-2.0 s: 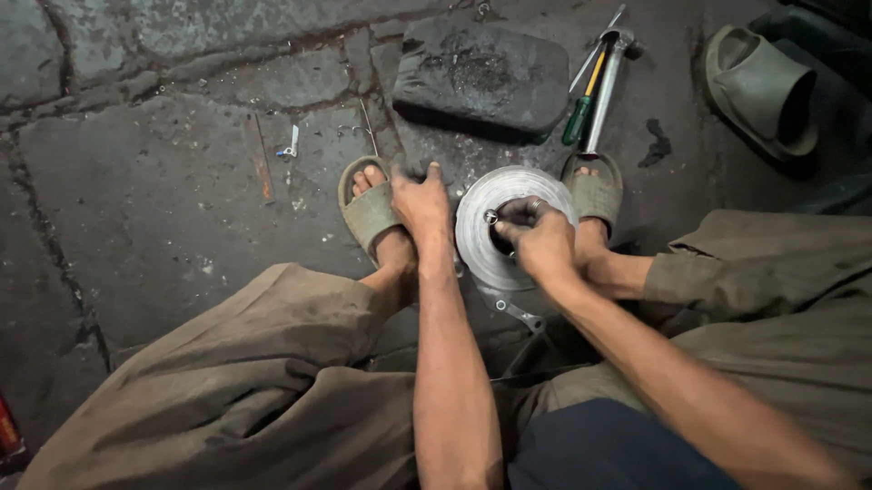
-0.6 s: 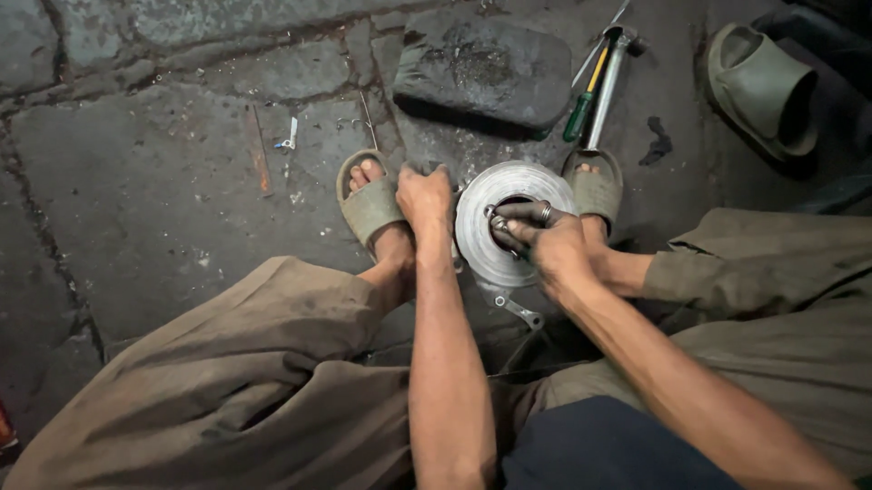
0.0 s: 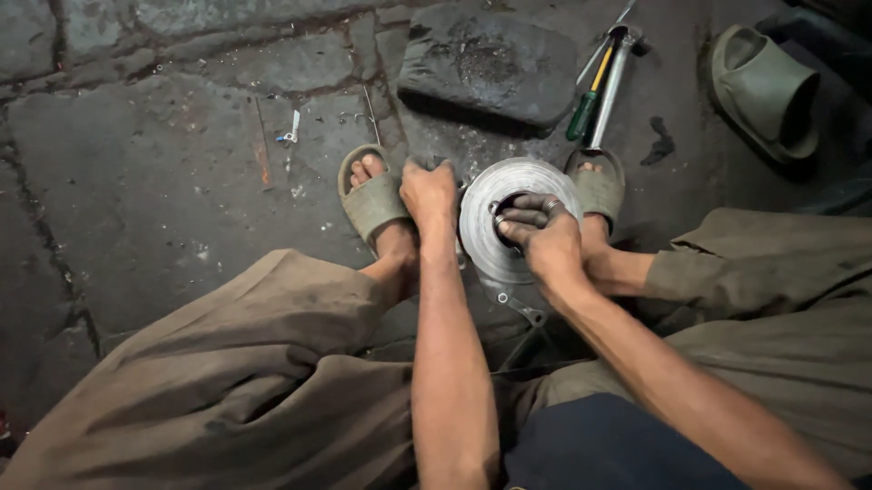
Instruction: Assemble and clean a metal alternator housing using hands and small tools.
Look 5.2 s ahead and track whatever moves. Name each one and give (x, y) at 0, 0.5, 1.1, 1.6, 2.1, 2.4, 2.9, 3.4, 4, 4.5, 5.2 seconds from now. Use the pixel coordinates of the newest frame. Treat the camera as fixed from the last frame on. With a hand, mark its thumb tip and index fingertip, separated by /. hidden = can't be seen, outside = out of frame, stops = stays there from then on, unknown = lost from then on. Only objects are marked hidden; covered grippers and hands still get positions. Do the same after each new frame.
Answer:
left hand: (444, 162)/(425, 163) (444, 160)/(426, 162) (445, 162)/(423, 164) (445, 162)/(423, 165) (446, 163)/(423, 162) (432, 153)/(409, 148) (428, 177)/(419, 174) (443, 163)/(437, 161) (435, 169)/(431, 172) (434, 170)/(429, 171) (430, 165)/(422, 168)
right hand: (505, 226)/(516, 203) (513, 213)/(514, 204) (509, 213)/(516, 204) (501, 229)/(498, 214) (508, 213)/(506, 214) (528, 209)/(519, 201) (560, 178)/(576, 178) (568, 191)/(567, 202) (566, 197)/(566, 198) (511, 225)/(506, 209) (504, 222)/(504, 205)

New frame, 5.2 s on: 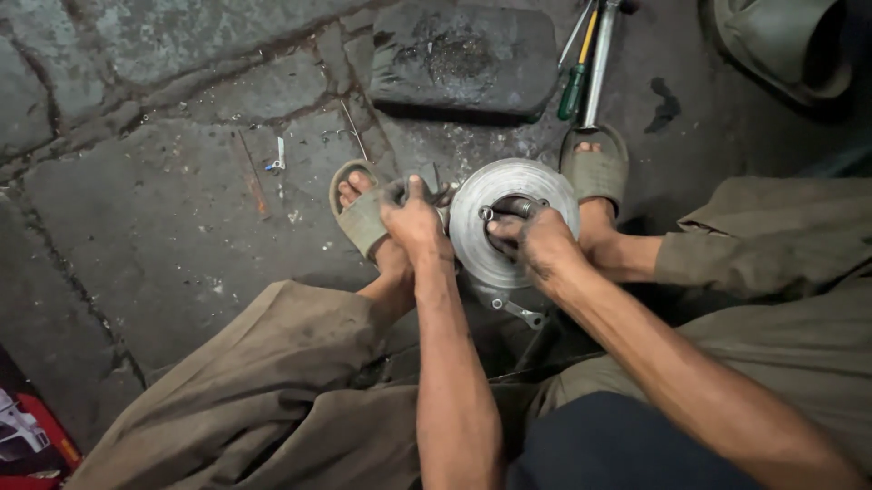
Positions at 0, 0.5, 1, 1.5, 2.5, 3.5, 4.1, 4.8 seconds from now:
left hand: (415, 174)/(409, 177) (416, 176)/(412, 179) (419, 173)/(412, 176) (418, 173)/(414, 178) (417, 172)/(410, 178) (420, 171)/(414, 176) (436, 151)/(415, 142) (487, 200)/(480, 198)
right hand: (496, 225)/(496, 206) (492, 217)/(488, 212) (499, 216)/(516, 200) (487, 217)/(503, 208) (493, 214)/(503, 203) (493, 214)/(504, 207) (512, 189)/(520, 170) (530, 181)/(526, 156)

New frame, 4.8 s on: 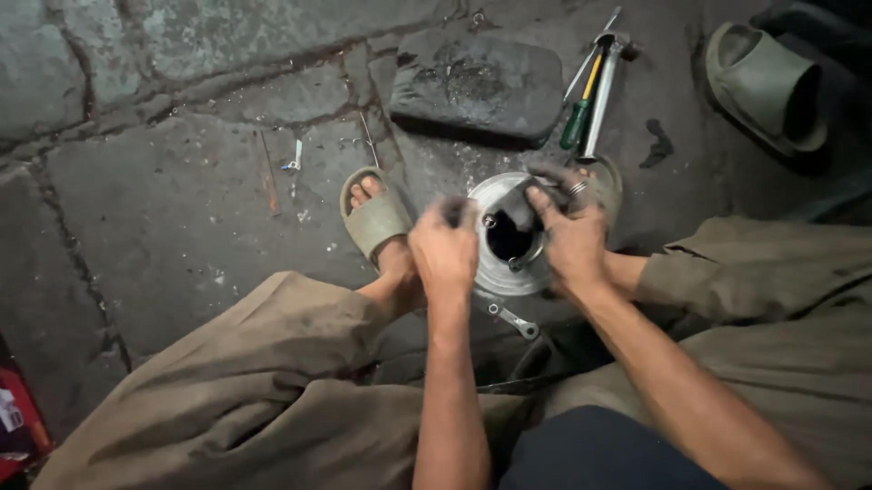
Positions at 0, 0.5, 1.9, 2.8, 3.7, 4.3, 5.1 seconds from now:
round silver metal housing with lever arms: (514, 234) (521, 237) (533, 243) (520, 232) (521, 236) stops
small dark piece of sandpaper: (519, 206) (489, 218) (506, 259) (503, 213) (494, 217) (484, 236) (488, 223)
left hand: (489, 208)/(482, 207) (445, 202)/(466, 209) (450, 197)/(461, 212) (447, 197)/(451, 201) (447, 199)/(454, 208) (446, 192)/(453, 194) (447, 197)/(455, 202)
right hand: (530, 191)/(528, 169) (506, 245)/(479, 219) (524, 270)/(490, 249) (521, 264)/(479, 235) (519, 255)/(480, 224) (510, 263)/(470, 235) (515, 256)/(466, 236)

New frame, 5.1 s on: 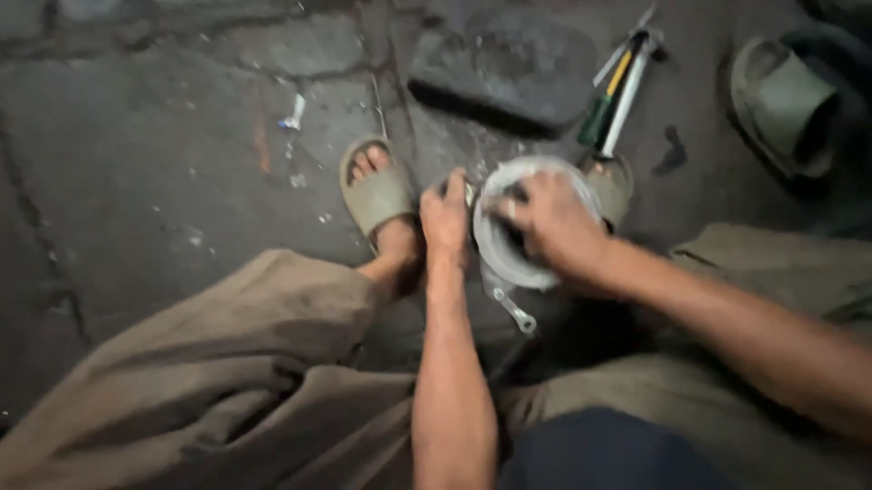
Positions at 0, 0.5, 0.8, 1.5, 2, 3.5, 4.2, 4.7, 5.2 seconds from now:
round silver metal housing with lever arms: (535, 225) (530, 218) (529, 221) (532, 220) (533, 218) (534, 204) stops
small dark piece of sandpaper: (505, 204) (507, 182) (505, 187) (532, 166) (556, 173) (573, 201) (588, 195) (582, 188) (607, 193)
left hand: (460, 171)/(466, 178) (456, 165)/(466, 176) (457, 169)/(465, 183) (460, 169)/(470, 182) (455, 169)/(467, 183) (562, 185)/(554, 161) (567, 204)/(566, 187) (567, 192)/(568, 190) (488, 141)/(478, 145)
right hand: (529, 242)/(481, 216) (517, 231)/(484, 213) (513, 223)/(494, 190) (541, 184)/(530, 159) (566, 198)/(550, 165) (581, 207)/(579, 162) (583, 209)/(590, 186) (596, 202)/(607, 162) (601, 194)/(605, 179)

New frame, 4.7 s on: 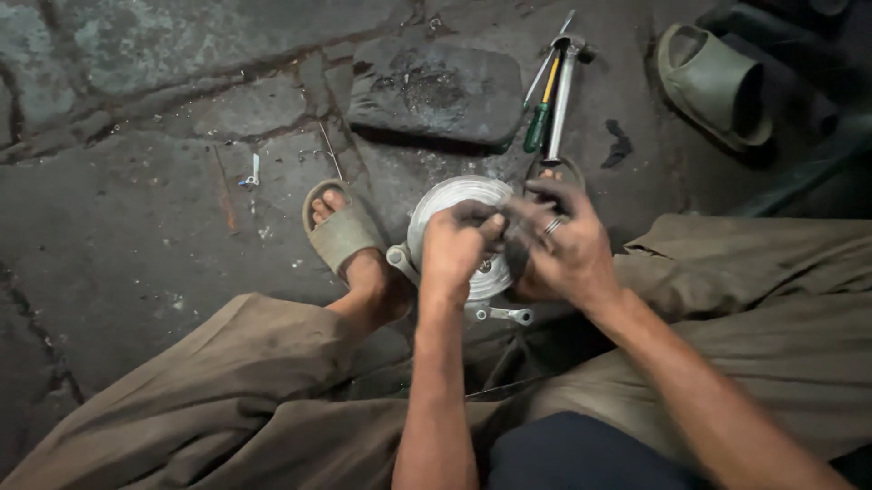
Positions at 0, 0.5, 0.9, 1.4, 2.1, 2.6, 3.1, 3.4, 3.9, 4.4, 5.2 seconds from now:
small dark piece of sandpaper: (508, 214) (537, 213) (543, 206) (540, 212) (541, 200) (544, 251) (507, 187) (512, 184) (510, 184) (531, 223) (537, 230)
left hand: (498, 219)/(501, 216) (415, 185)/(409, 188) (425, 188)/(420, 205) (435, 182)/(428, 196) (435, 182)/(429, 198) (433, 178)/(426, 190) (738, 326)/(751, 291) outside (805, 453)/(820, 418) (470, 210)/(429, 181) (465, 210)/(429, 184)
right hand: (520, 226)/(519, 190) (532, 215)/(533, 200) (524, 204)/(537, 193) (523, 220)/(539, 201) (524, 224)/(554, 217) (524, 251)/(555, 234) (501, 206)/(521, 190) (505, 209)/(526, 197) (504, 209)/(521, 191) (512, 239)/(537, 222) (513, 239)/(541, 217)

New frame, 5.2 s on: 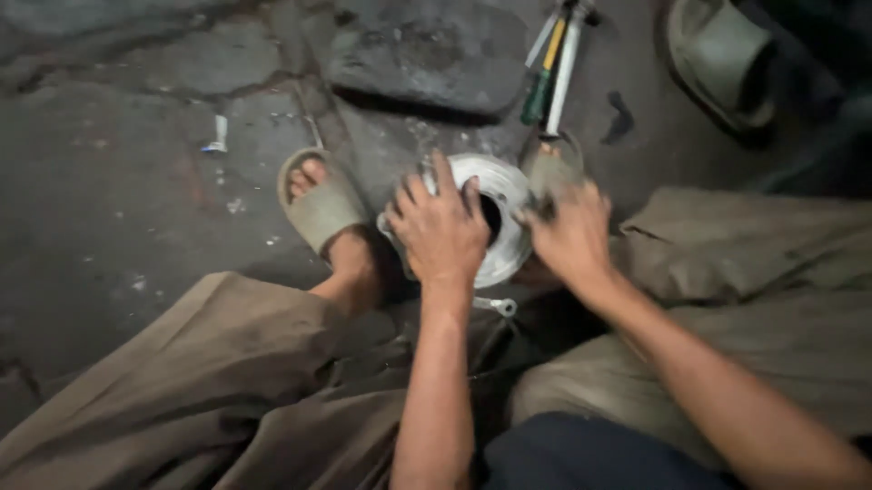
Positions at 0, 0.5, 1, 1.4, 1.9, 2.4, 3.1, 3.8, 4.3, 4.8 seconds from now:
small dark piece of sandpaper: (541, 204) (528, 172) (552, 198) (548, 185) (475, 163) (498, 168) (472, 158) (482, 169) (514, 173) (535, 207)
left hand: (469, 182)/(429, 153) (467, 176)/(424, 152) (459, 186)/(444, 141) (463, 177)/(446, 155) (476, 180)/(456, 158) (478, 178)/(459, 156) (475, 176)/(458, 155) (465, 172)/(458, 156) (483, 160)/(477, 150) (444, 155)/(403, 142)
right hand: (516, 214)/(545, 191) (509, 184)/(534, 156) (529, 214)/(555, 179) (529, 207)/(549, 164) (478, 186)/(485, 162) (497, 187)/(504, 156) (492, 184)/(489, 160) (498, 189)/(486, 163) (515, 188)/(518, 154) (516, 216)/(539, 194)

